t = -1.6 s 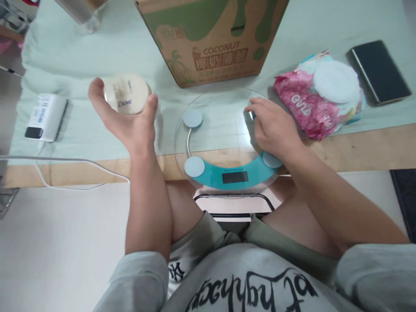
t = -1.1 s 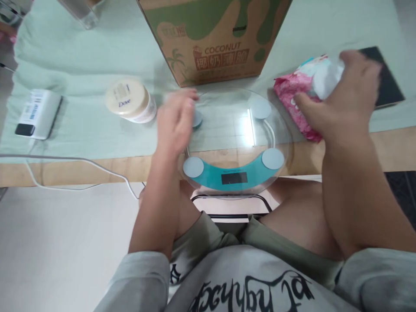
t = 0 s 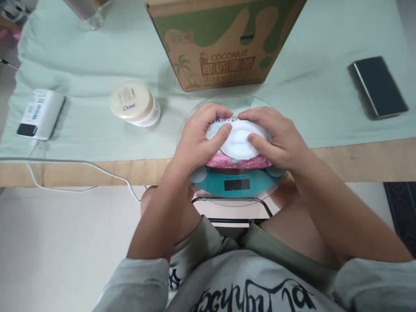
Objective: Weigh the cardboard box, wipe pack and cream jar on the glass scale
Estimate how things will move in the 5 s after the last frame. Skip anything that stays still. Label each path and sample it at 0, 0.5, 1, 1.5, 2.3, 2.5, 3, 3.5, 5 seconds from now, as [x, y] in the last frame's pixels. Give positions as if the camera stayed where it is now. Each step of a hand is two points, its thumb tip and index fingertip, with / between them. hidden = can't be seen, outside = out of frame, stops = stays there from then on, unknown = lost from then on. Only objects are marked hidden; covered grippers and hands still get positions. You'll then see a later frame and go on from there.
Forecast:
Dove cream jar: [135, 104] [135, 104] [134, 101] [215, 112] [211, 110] [143, 97] [145, 109] [145, 109] [136, 101]
pink wet wipe pack: [237, 143] [230, 140] [324, 98] [330, 105] [330, 105] [330, 105] [330, 105] [318, 85] [342, 107]
left hand: [232, 128]/[233, 120] [162, 107]/[157, 95] [161, 103]/[109, 86] [227, 155]/[199, 84] [222, 145]/[185, 81] [170, 110]/[107, 78] [213, 134]/[211, 104] [206, 110]/[202, 95] [163, 105]/[110, 89]
right hand: [245, 140]/[234, 120] [238, 150]/[232, 112] [308, 100]/[360, 65] [259, 132]/[249, 113] [260, 131]/[246, 123] [259, 131]/[245, 123] [303, 109]/[350, 68] [321, 111]/[385, 31] [277, 131]/[301, 78]

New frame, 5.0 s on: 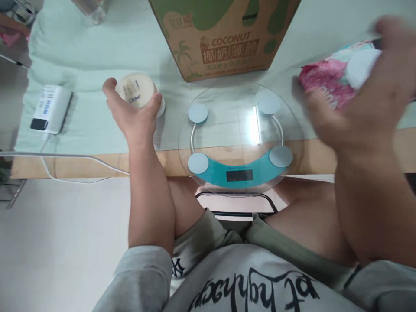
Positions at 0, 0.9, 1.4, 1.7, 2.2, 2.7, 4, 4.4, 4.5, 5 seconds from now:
Dove cream jar: [138, 94] [231, 120] [179, 90] [138, 92] [143, 95] [143, 95] [143, 95] [143, 95] [143, 95] [145, 83]
pink wet wipe pack: [341, 78] [341, 78] [341, 78] [341, 78] [341, 78] [342, 68] [294, 83] [346, 87] stops
left hand: [164, 97]/[111, 81] [221, 133]/[215, 73] [200, 124]/[148, 62] [152, 95]/[111, 87] [236, 138]/[232, 109] [191, 92]/[201, 75] unknown
right hand: [281, 116]/[307, 55] [233, 151]/[238, 106] [232, 150]/[240, 107] [233, 151]/[240, 107] [335, 87]/[403, 32] [336, 97]/[402, 15] [297, 97]/[337, 44] [245, 141]/[260, 92] [233, 151]/[245, 100] [228, 158]/[238, 109]

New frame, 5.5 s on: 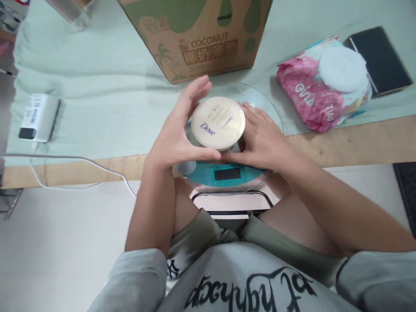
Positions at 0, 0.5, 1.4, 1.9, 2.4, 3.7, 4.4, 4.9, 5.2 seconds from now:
Dove cream jar: [217, 124] [195, 108] [126, 101] [126, 101] [126, 101] [126, 101] [126, 101] [179, 111] [220, 119]
pink wet wipe pack: [324, 84] [324, 84] [324, 84] [316, 82] hidden [320, 64] [325, 86] stops
left hand: [213, 158]/[204, 80] [207, 146]/[167, 70] [227, 141]/[225, 110] [223, 139]/[223, 114] [194, 114]/[186, 83] [161, 110]/[154, 82] [126, 106]/[111, 91] unknown
right hand: [219, 158]/[225, 109] [220, 156]/[226, 113] [221, 152]/[225, 110] [306, 98]/[353, 47] unknown

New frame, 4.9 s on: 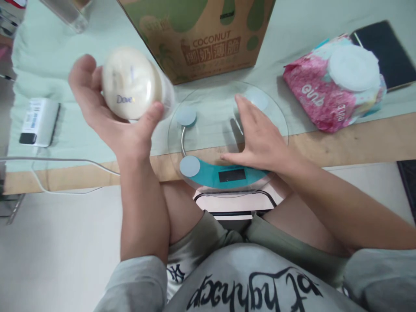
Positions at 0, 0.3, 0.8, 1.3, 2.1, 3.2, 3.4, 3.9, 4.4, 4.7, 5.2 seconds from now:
Dove cream jar: [185, 112] [227, 119] [230, 121] [231, 120] [115, 105] stops
pink wet wipe pack: [334, 82] [334, 82] [334, 82] [334, 82] [334, 82] [317, 59] [222, 128] [230, 130] [323, 64] [333, 79] [333, 79]
right hand: [221, 156]/[227, 105] [226, 154]/[250, 78] [228, 151]/[236, 93] [226, 152]/[243, 83] [228, 144]/[223, 125] [306, 93]/outside [227, 138]/[224, 86] [227, 148]/[225, 100] [262, 116]/[262, 66] [284, 98]/[317, 27] [213, 152]/[216, 117]

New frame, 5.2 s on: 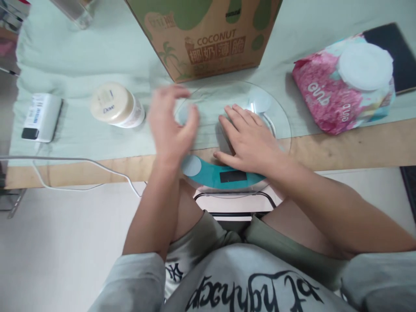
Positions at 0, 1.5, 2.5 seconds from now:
Dove cream jar: [116, 106] [227, 116] [204, 109]
left hand: [188, 104]/[181, 98] [197, 122]/[195, 101] [116, 95]/[120, 120]
right hand: [214, 152]/[218, 117] [221, 143]/[230, 96] [302, 83]/[297, 101]

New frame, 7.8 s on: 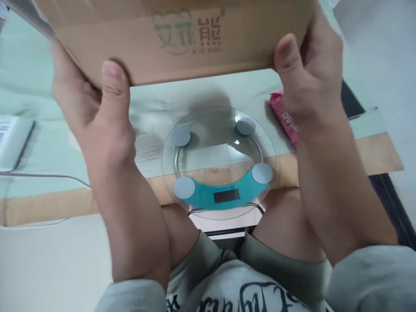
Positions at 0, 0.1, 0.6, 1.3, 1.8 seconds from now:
pink wet wipe pack: [286, 114] [286, 114] [286, 114] [305, 111] [218, 140]
coconut-print cardboard box: [185, 36] [178, 41] [198, 53] [195, 64] [195, 64]
left hand: [114, 87]/[85, 7] [121, 80]/[106, 20] [136, 85]/[135, 59] [161, 90]/[159, 113] [180, 118]/[179, 95]
right hand: [283, 37]/[263, 2] [272, 39]/[255, 23] [255, 45]/[259, 19] [292, 123]/[329, 86] [231, 158]/[223, 117]

